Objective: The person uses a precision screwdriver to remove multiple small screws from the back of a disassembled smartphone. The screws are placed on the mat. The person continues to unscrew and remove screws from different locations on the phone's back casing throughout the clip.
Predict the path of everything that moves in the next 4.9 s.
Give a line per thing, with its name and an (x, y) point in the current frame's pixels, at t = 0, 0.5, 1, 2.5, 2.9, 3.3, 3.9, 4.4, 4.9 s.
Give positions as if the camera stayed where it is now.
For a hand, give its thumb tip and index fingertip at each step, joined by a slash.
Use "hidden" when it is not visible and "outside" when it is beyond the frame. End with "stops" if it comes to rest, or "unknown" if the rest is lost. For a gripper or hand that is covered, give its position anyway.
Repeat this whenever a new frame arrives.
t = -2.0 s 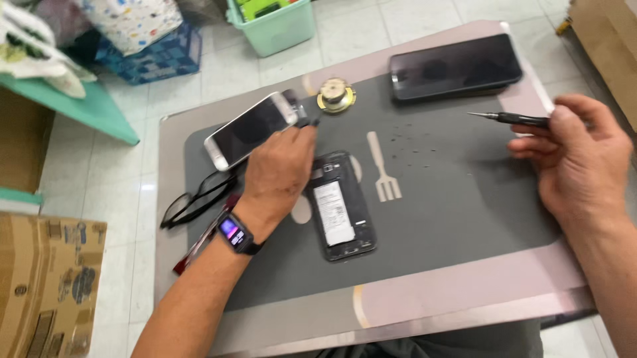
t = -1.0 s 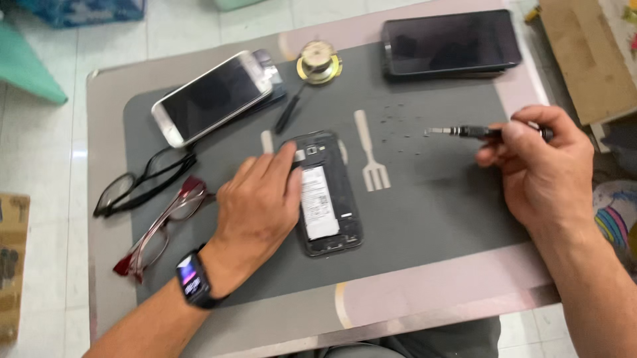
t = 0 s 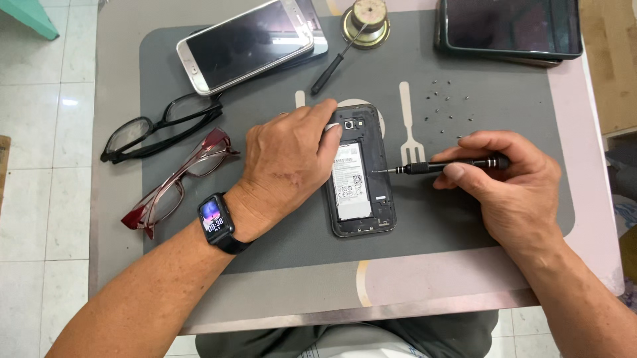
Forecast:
black precision screwdriver with silver rings: (440, 166) (438, 170) (437, 170) (457, 165) (435, 162) (415, 165) (407, 167) (402, 169) (388, 169)
left hand: (333, 130)/(329, 116) (334, 131)/(332, 110) (334, 131)/(333, 107) (341, 139)/(345, 117) stops
right hand: (447, 167)/(462, 148) (444, 170)/(457, 150) (444, 170)/(457, 149) (457, 150)/(484, 124) (424, 137)/(420, 117) (411, 141)/(399, 130) (406, 144)/(387, 132) (401, 148)/(383, 139) (403, 160)/(360, 140)

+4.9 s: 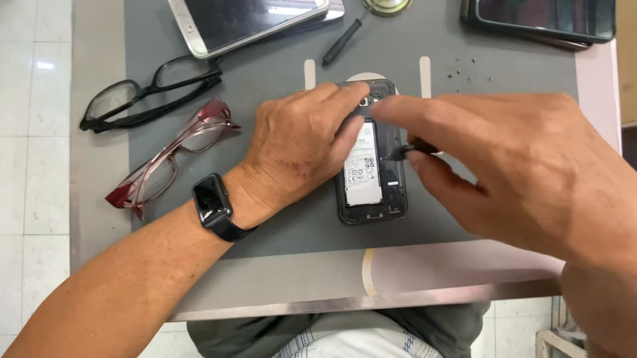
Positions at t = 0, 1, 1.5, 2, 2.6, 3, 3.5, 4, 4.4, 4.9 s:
black precision screwdriver with silver rings: (413, 150) (412, 144) hidden hidden hidden hidden (406, 133) (433, 124) (542, 143) (415, 185)
left hand: (355, 120)/(362, 90) (343, 160)/(322, 170) (342, 202)/(381, 187) (342, 211)/(363, 192) (338, 201)/(382, 177) (345, 216)/(381, 184) (337, 210)/(385, 181) (337, 207)/(383, 180) (353, 129)/(332, 150) (365, 137)/(325, 141)
right hand: (430, 141)/(385, 117) (420, 145)/(369, 95) (409, 144)/(364, 110) (393, 137)/(365, 115) (415, 139)/(361, 105) (396, 142)/(355, 112) (406, 140)/(369, 112) (397, 136)/(393, 102) (551, 92)/(541, 89) (387, 141)/(421, 163)

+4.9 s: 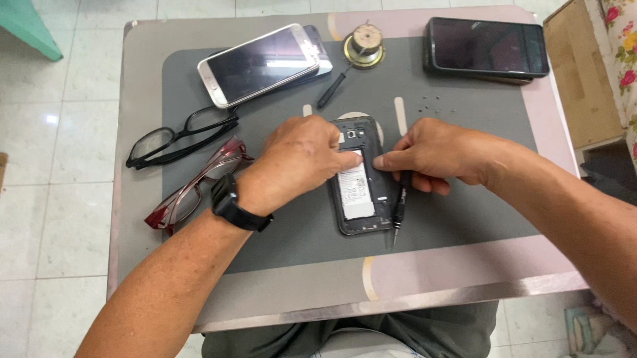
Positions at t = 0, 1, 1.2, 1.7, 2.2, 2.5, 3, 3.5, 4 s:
black precision screwdriver with silver rings: (401, 199) (393, 197) (391, 183) (607, 106) (540, 82) (533, 99) (519, 104) (534, 104) (453, 96)
left hand: (355, 161)/(323, 166) (359, 160)/(327, 164) (359, 159)/(321, 161) (344, 166)/(322, 183) (347, 170)/(329, 182) (347, 171)/(333, 182) (346, 173)/(333, 181) (341, 183)/(330, 182) (315, 140)/(299, 159)
right hand: (374, 165)/(403, 180) (368, 164)/(400, 175) (367, 156)/(394, 173) (632, 111)/outside (552, 65)/(563, 71) (540, 84)/(556, 79) (537, 89)/(535, 83) (545, 83)/(572, 66) (460, 70)/(479, 61)

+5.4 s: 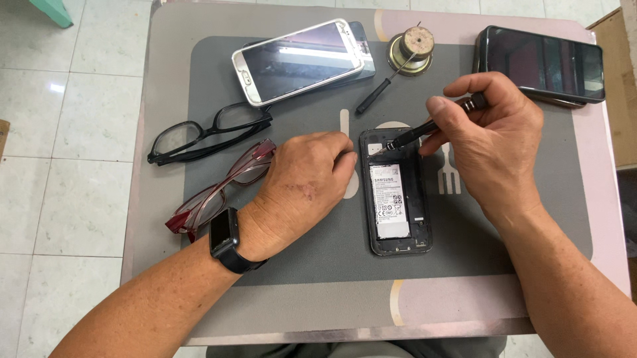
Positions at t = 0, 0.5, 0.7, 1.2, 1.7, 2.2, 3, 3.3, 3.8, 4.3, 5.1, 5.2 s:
black precision screwdriver with silver rings: (428, 127) (429, 128) (429, 129) (396, 145) (392, 132) hidden hidden hidden hidden hidden (589, 193) (584, 197)
left hand: (346, 155)/(347, 161) (352, 158)/(360, 150) (352, 159)/(360, 152) (352, 159)/(355, 156) (347, 158)/(347, 164) (346, 157)/(348, 162) (345, 157)/(344, 166) (341, 156)/(337, 171) (357, 186)/(344, 175) (347, 178)/(349, 183) (349, 185)/(349, 181) (349, 189)/(355, 180)
right hand: (432, 99)/(446, 98) (431, 100)/(447, 99) (429, 103)/(445, 101) (399, 131)/(397, 129) (381, 140)/(379, 126) (364, 125)/(368, 107) (378, 141)/(345, 115) (382, 140)/(343, 117) (396, 126)/(389, 82) unknown

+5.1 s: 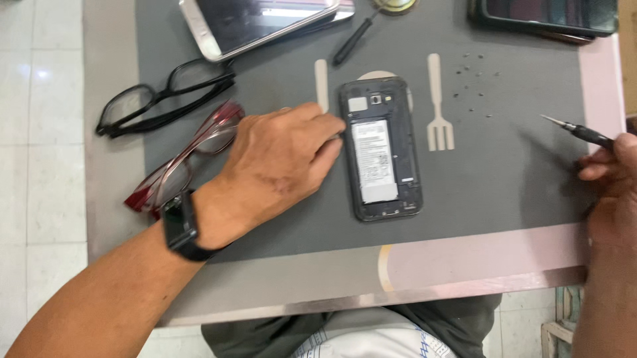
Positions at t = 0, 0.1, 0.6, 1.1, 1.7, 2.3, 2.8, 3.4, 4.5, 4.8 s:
black precision screwdriver with silver rings: (593, 136) (589, 140) (559, 140) (549, 138) (554, 142) (548, 164) (485, 208) (471, 209) (467, 212) (467, 213)
right hand: (620, 142)/(614, 144) (617, 143)/(632, 123) (576, 138)/(600, 115) (565, 137)/(590, 111) (570, 144)/(604, 115) (560, 173)/(601, 133) (495, 219)/(529, 176) (480, 219)/(511, 180) stops

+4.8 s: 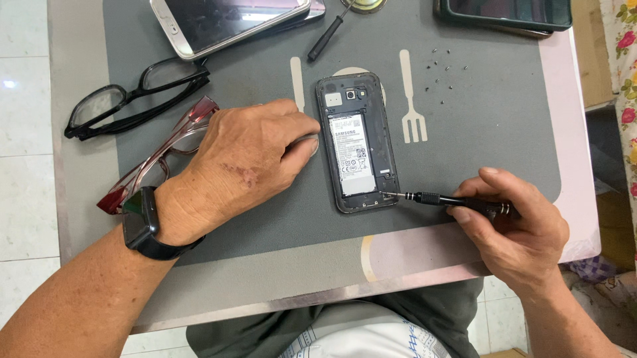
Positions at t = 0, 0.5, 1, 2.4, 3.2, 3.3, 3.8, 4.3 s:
black precision screwdriver with silver rings: (446, 201) (450, 198) (388, 195) hidden hidden hidden hidden hidden
left hand: (310, 139)/(311, 137) (309, 140)/(310, 138) (308, 141)/(308, 139) (349, 185)/(345, 151) (349, 186)/(343, 152) (349, 187)/(344, 151) (350, 182)/(344, 152) (350, 191)/(347, 150)
right hand: (459, 207)/(485, 171) (454, 205)/(445, 161) (409, 193)/(365, 166) (419, 210)/(364, 181) (387, 194)/(366, 175) (394, 204)/(355, 169) (424, 195)/(360, 188) (409, 189)/(380, 152)

